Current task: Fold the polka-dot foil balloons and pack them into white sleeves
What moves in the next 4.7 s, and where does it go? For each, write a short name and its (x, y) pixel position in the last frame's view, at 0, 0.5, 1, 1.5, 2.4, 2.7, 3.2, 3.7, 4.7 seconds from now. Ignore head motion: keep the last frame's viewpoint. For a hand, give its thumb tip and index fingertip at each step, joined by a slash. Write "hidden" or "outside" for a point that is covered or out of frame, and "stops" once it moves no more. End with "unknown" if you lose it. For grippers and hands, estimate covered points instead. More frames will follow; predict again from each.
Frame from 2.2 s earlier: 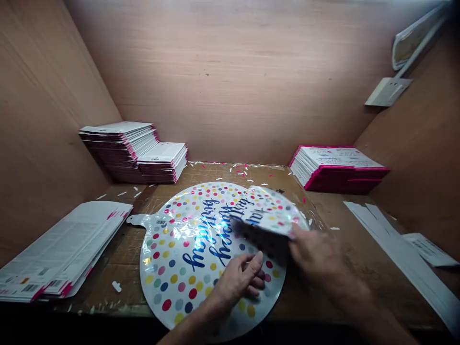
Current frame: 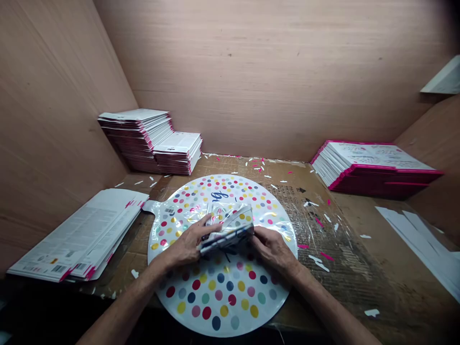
polka-dot foil balloon: (228, 230) (223, 225) (214, 227) (232, 262) (258, 272) (271, 328) (263, 338) (257, 307) (261, 262)
white paper sleeve: (83, 233) (83, 233) (83, 233) (83, 233) (88, 220) (224, 243) (225, 237) (231, 228) hidden
left hand: (204, 244)/(221, 227) (206, 228)/(202, 217) (204, 232)/(197, 217) (222, 228)/(221, 228) (83, 233)/(85, 244) (187, 234)/(198, 232) (222, 261)/(222, 252) (218, 249)/(218, 256) unknown
right hand: (251, 235)/(246, 240) (240, 216)/(246, 221) (221, 215)/(224, 208) (227, 241)/(229, 241) (259, 245)/(257, 252) (274, 299)/(263, 299) (254, 298)/(245, 293) (257, 275)/(252, 278) (269, 227)/(265, 232)

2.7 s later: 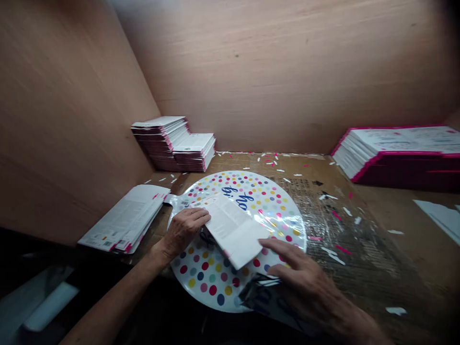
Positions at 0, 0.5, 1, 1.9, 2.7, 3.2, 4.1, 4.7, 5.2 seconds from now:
polka-dot foil balloon: (273, 302) (268, 313) (263, 286) (268, 248) (255, 258) (250, 235) hidden hidden hidden
white paper sleeve: (234, 230) (235, 225) (241, 217) hidden (231, 205) (245, 216) (273, 258) (276, 258) (271, 247)
left hand: (201, 220)/(211, 219) (232, 245)/(233, 238) (228, 235)/(229, 242) unknown
right hand: (277, 279)/(267, 278) (260, 278)/(252, 274) (264, 259)/(259, 262) (276, 216)/(273, 221) (265, 275)/(250, 254) (243, 258)/(235, 240) (281, 282)/(278, 281) (300, 334)/(299, 311) (292, 295)/(290, 296)

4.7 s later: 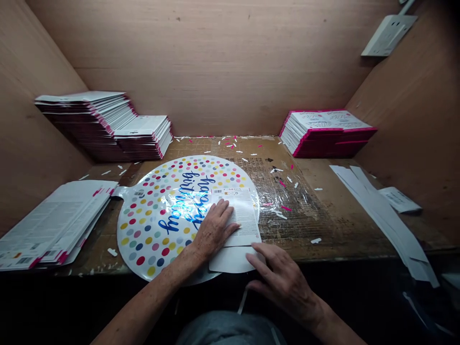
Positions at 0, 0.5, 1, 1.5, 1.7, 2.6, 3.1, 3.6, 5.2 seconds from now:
white paper sleeve: (236, 230) (231, 221) (250, 226) (216, 211) (216, 209) (73, 98) stops
polka-dot foil balloon: (188, 213) (188, 213) (188, 213) (188, 213) (188, 213) (188, 213) (188, 213) (195, 206) (197, 218)
left hand: (237, 224)/(236, 213) (227, 259)/(226, 260) (230, 245)/(220, 243) (215, 226)/(211, 222) (205, 225)/(205, 227) (57, 115)/(69, 120) (191, 236)/(179, 214) (168, 238)/(177, 242) (157, 308)/(152, 295)
right hand: (253, 282)/(252, 265) (247, 254)/(246, 256) (266, 261)/(258, 252) (222, 237)/(226, 237) (214, 237)/(215, 241) unknown

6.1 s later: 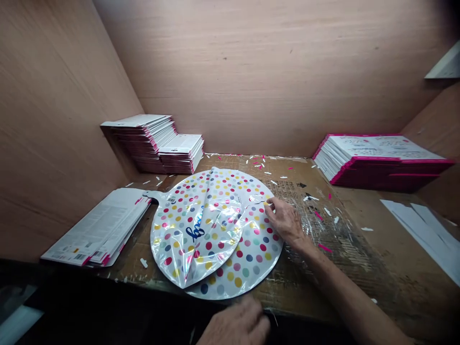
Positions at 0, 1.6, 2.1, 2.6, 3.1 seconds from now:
polka-dot foil balloon: (219, 235) (235, 243) (244, 287) (224, 254) (223, 228)
left hand: outside/(272, 320) (212, 269)/(193, 284) (226, 214)/(222, 217) (206, 257)/(197, 267) (249, 241)/(246, 211)
right hand: (266, 207)/(263, 208) outside (185, 295)/(185, 263) (273, 267)/(275, 246) (270, 258)/(253, 242)

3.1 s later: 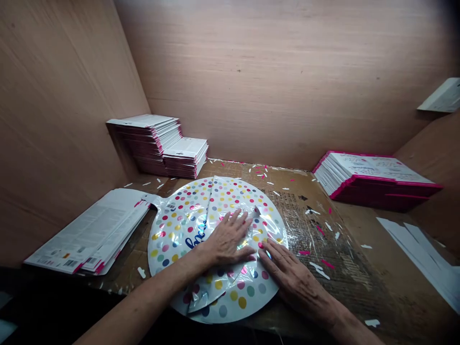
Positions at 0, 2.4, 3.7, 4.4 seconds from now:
polka-dot foil balloon: (234, 240) (282, 210) (202, 236) (208, 250)
left hand: (255, 254)/(252, 222) (224, 182)/(218, 178) (190, 256)/(185, 235) (188, 244)/(208, 239)
right hand: (275, 273)/(259, 255) (308, 230)/(295, 228) (211, 226)/(224, 233) (215, 270)/(205, 264)

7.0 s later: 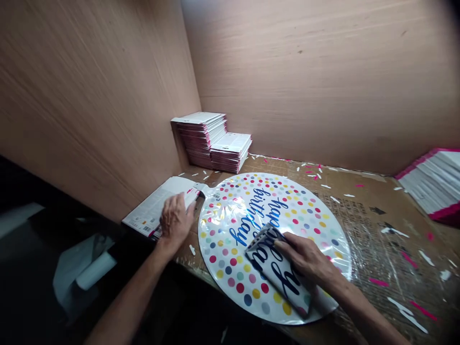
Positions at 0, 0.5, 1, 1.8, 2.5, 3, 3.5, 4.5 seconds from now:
polka-dot foil balloon: (280, 268) (290, 275) (299, 310) (290, 264) (288, 243) (290, 264) (286, 249) hidden
white paper sleeve: (162, 204) (166, 202) (265, 227) (266, 208) (267, 198) (273, 215) (289, 226) (318, 275)
left hand: (195, 204)/(188, 198) (172, 201)/(165, 208) (237, 231)/(252, 233) (263, 232)/(261, 238) (272, 226)/(260, 216) (262, 217)/(302, 226) (270, 227)/(317, 250) (306, 274)/(311, 262)
right hand: (274, 241)/(285, 254) (284, 246)/(291, 260) (299, 278)/(300, 287) (294, 241)/(297, 226) (290, 249)/(301, 222) (303, 291)/(290, 267) (288, 264)/(274, 248) (331, 307)/(322, 300)

